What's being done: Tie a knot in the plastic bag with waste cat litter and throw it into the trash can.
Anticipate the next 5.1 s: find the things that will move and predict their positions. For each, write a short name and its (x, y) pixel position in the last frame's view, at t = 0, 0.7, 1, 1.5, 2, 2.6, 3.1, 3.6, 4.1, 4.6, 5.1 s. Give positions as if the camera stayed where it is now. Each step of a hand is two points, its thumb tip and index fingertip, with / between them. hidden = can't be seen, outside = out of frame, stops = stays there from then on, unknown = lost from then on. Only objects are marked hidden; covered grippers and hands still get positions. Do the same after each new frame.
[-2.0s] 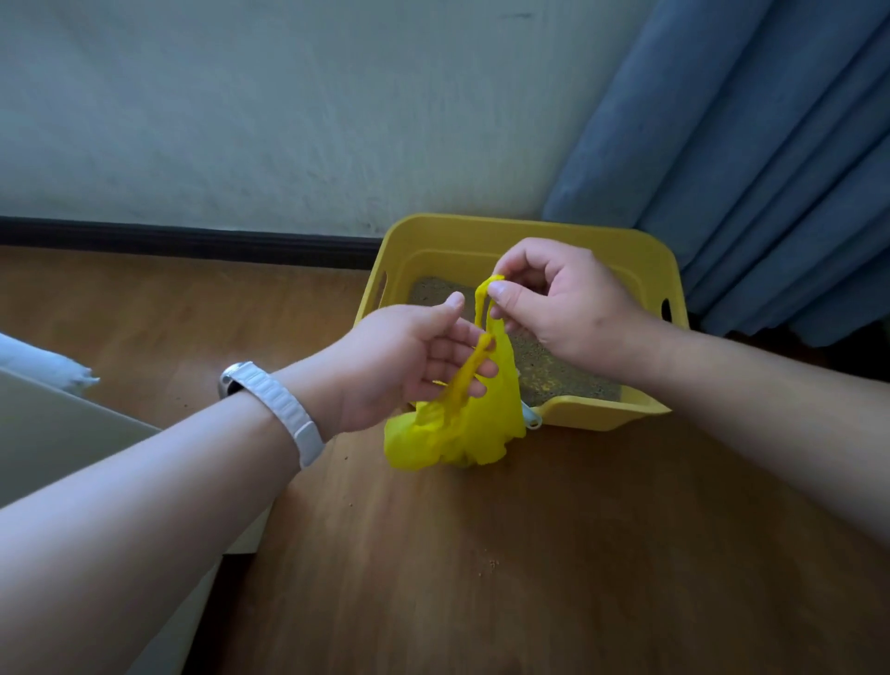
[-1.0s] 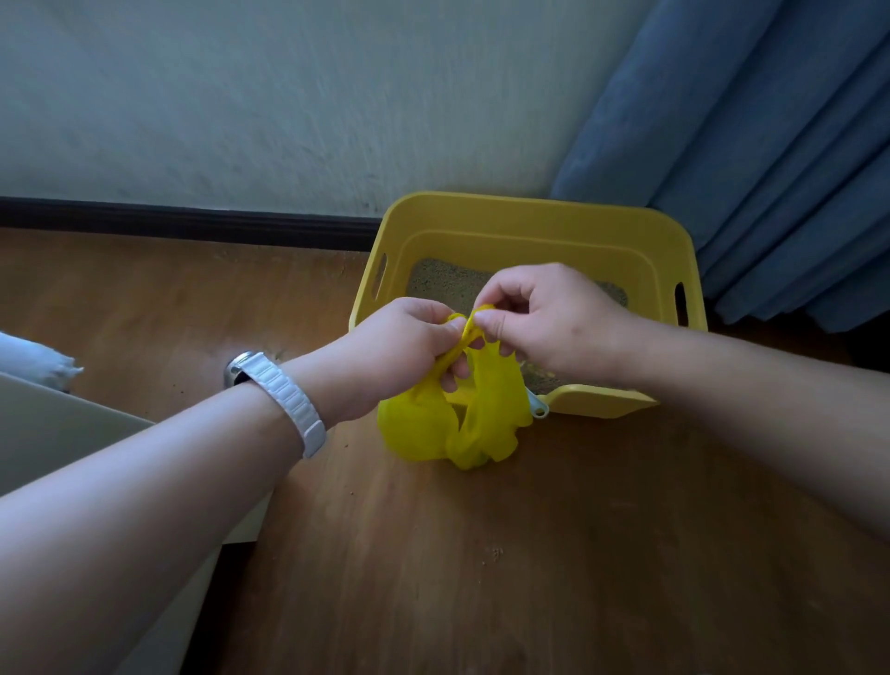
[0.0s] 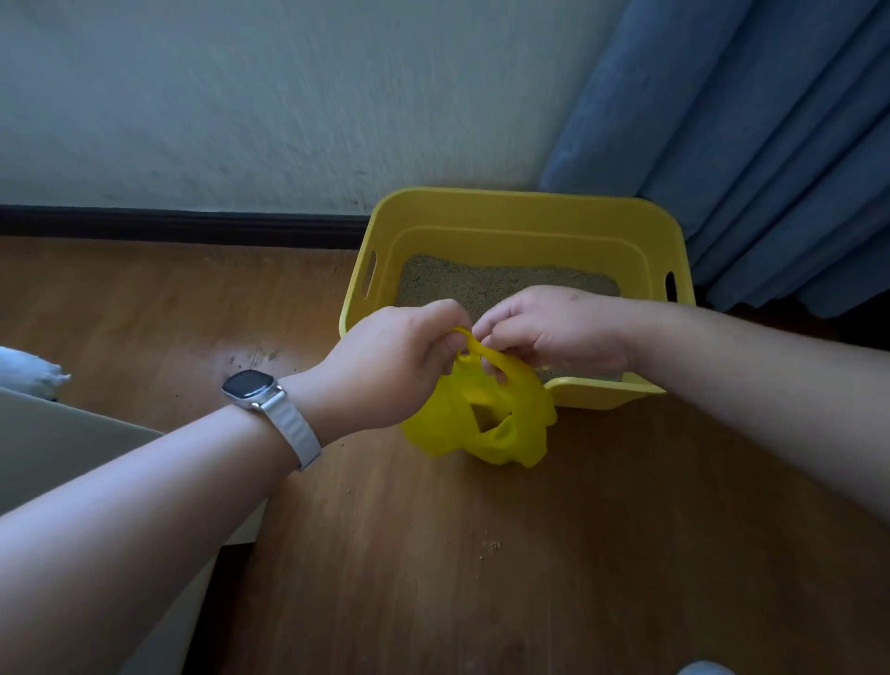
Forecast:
yellow plastic bag: (476, 412) (442, 397) (439, 386) (436, 391) (431, 390) (444, 378) (459, 295) hidden hidden hidden hidden
left hand: (462, 330)/(465, 343) (447, 322)/(457, 330) (406, 312)/(414, 332) (319, 359)/(321, 388) (363, 276)/(370, 303) (451, 245)/(449, 267) (485, 122)/(483, 137) unknown
right hand: (488, 349)/(473, 362) (469, 326)/(472, 348) (495, 322)/(499, 344) (571, 315)/(579, 342) (529, 265)/(531, 287) (473, 259)/(475, 264) (467, 357)/(479, 288) outside unknown

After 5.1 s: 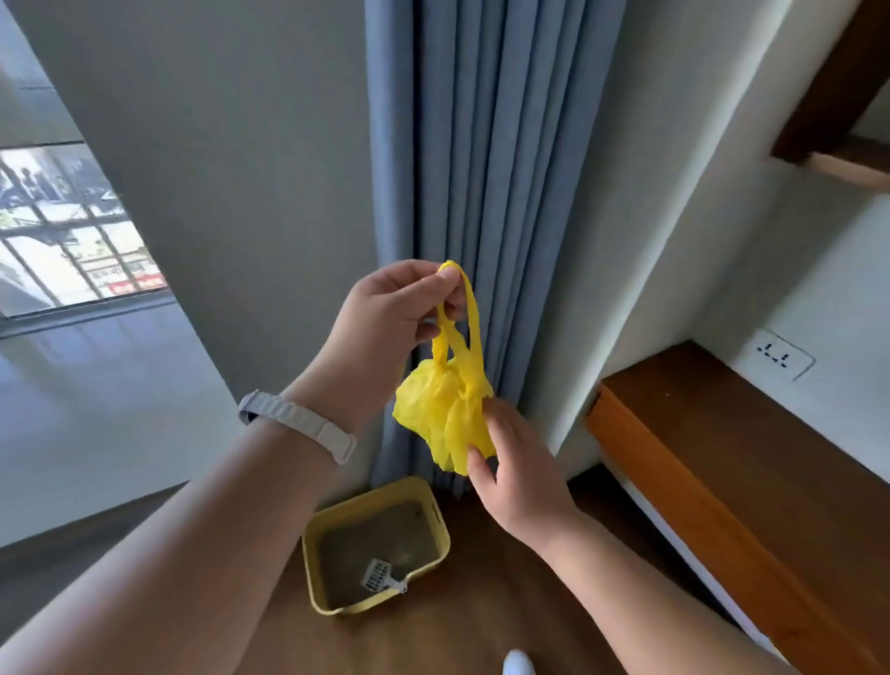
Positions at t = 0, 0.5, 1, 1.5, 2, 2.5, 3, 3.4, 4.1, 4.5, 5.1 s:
yellow plastic bag: (446, 406) (545, 493) outside hidden hidden hidden hidden hidden hidden hidden hidden
left hand: (455, 276)/(462, 291) (639, 363)/(641, 394) outside unknown
right hand: (469, 448)/(475, 401) (561, 547)/(579, 490) outside unknown

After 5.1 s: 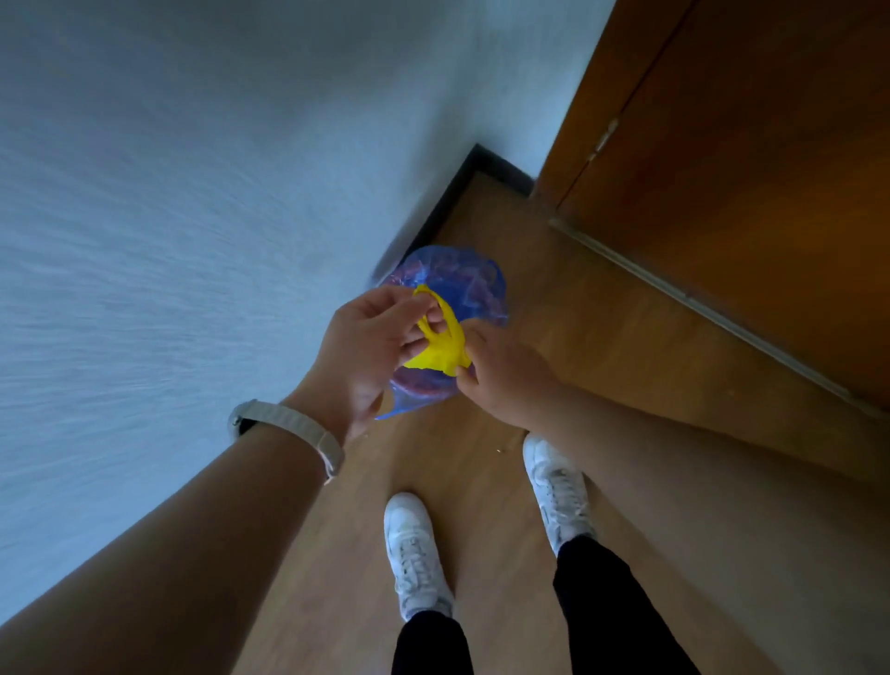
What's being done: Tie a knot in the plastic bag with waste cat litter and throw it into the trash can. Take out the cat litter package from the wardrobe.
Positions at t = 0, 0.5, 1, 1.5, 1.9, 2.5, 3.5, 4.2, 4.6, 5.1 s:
left hand: (428, 305)/(437, 316) (429, 344)/(414, 316) (359, 368)/(338, 323) unknown
right hand: (462, 373)/(456, 339) (482, 356)/(483, 334) (564, 317)/(561, 248) unknown

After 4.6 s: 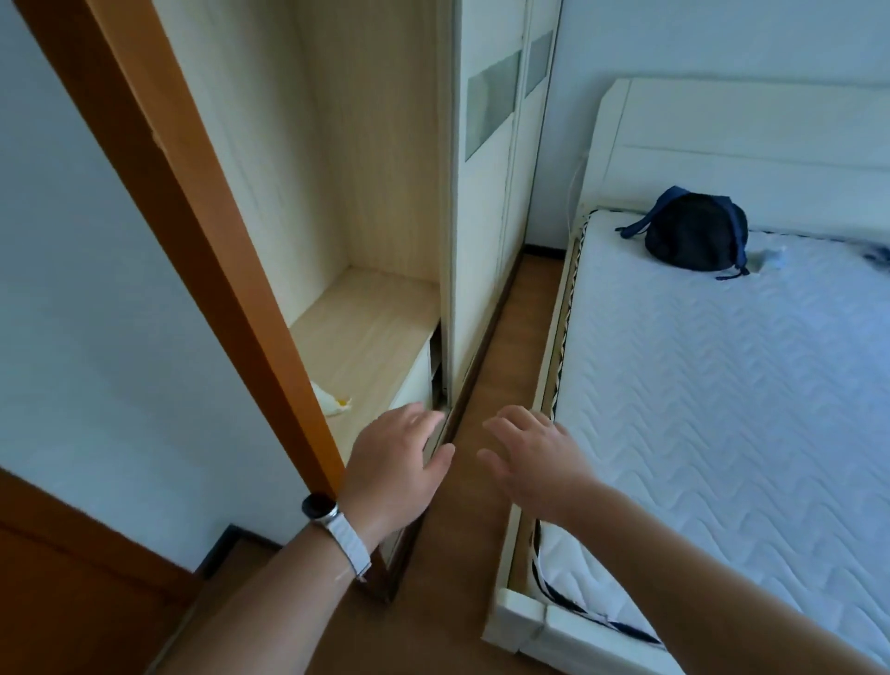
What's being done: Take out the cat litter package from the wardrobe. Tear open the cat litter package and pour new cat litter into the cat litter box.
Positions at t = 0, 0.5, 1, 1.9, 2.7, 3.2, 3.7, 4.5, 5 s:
cream cat litter package: (328, 404) (328, 404) (328, 404) (243, 399) (272, 382) (306, 376) (363, 365) (366, 419) (301, 594)
left hand: (450, 438)/(441, 407) (432, 326)/(425, 312) (375, 293)/(362, 287) (246, 360)/(222, 380) (278, 347)/(270, 345) (294, 307)/(304, 313) (335, 293)/(352, 292) (378, 304)/(400, 315) (220, 548)/(265, 553)
right hand: (480, 447)/(483, 421) (456, 318)/(459, 304) (398, 269)/(394, 265) (264, 315)/(253, 319) (256, 332)/(265, 324) (309, 310)/(324, 298) (335, 288)/(351, 277) (330, 311)/(347, 298) (226, 496)/(258, 487)

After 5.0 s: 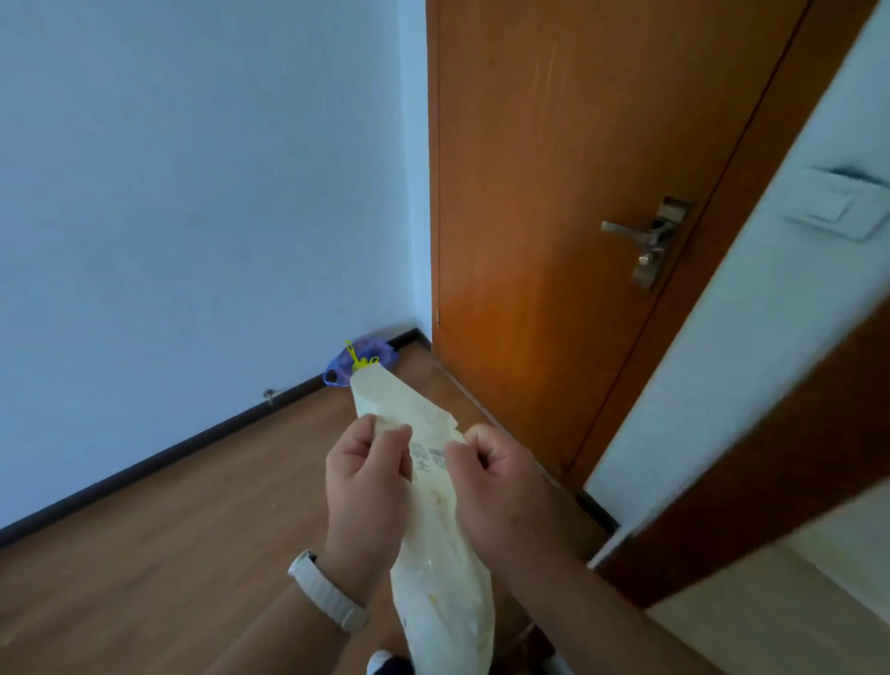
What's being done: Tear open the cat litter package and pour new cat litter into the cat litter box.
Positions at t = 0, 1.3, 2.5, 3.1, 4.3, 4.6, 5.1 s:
cream cat litter package: (434, 529) (125, 327) outside outside hidden hidden hidden
left hand: (404, 431)/(392, 467) (69, 317)/(67, 338) outside outside unknown
right hand: (448, 443)/(456, 475) (126, 278)/(145, 284) outside outside unknown

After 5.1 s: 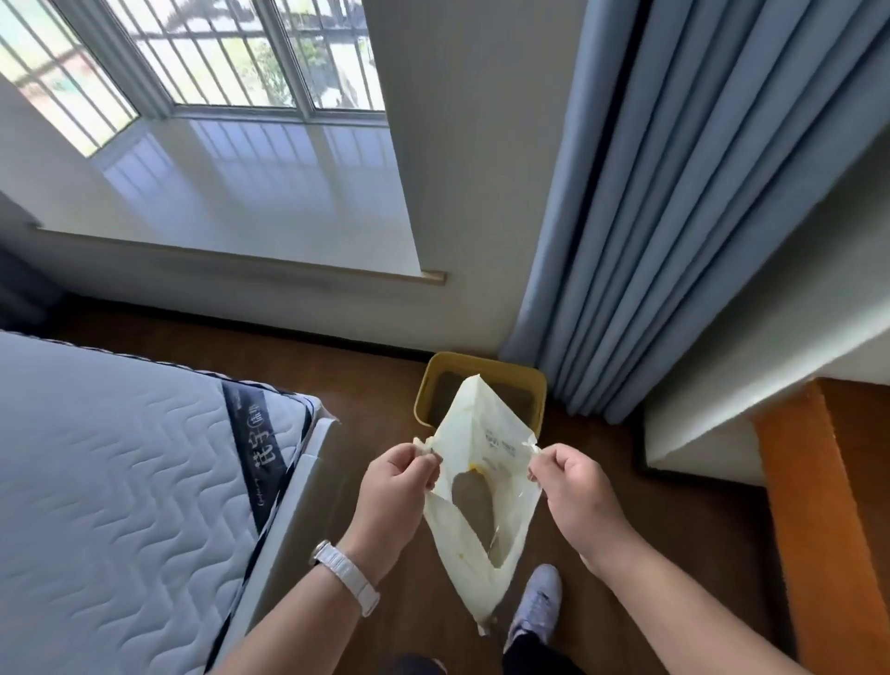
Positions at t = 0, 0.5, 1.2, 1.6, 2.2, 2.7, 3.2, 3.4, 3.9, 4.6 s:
cream cat litter package: (478, 498) (449, 415) (431, 433) (438, 443) (448, 441) (452, 442) (455, 441) (453, 443) (441, 436) (444, 436)
left hand: (432, 455)/(445, 472) (419, 408)/(418, 425) (419, 427)/(421, 435) (424, 430)/(430, 431) (451, 431)/(451, 411) (443, 422)/(437, 428) (461, 440)/(447, 429) (461, 436)/(450, 423) (434, 413)/(431, 416) (438, 429)/(427, 415)
right hand: (534, 458)/(538, 485) (481, 407)/(482, 422) (441, 421)/(445, 423) (442, 430)/(445, 431) (447, 434)/(447, 431) (466, 433)/(470, 433) (461, 423)/(463, 428) (450, 422)/(453, 427) (451, 450)/(456, 431) (454, 433)/(466, 439)

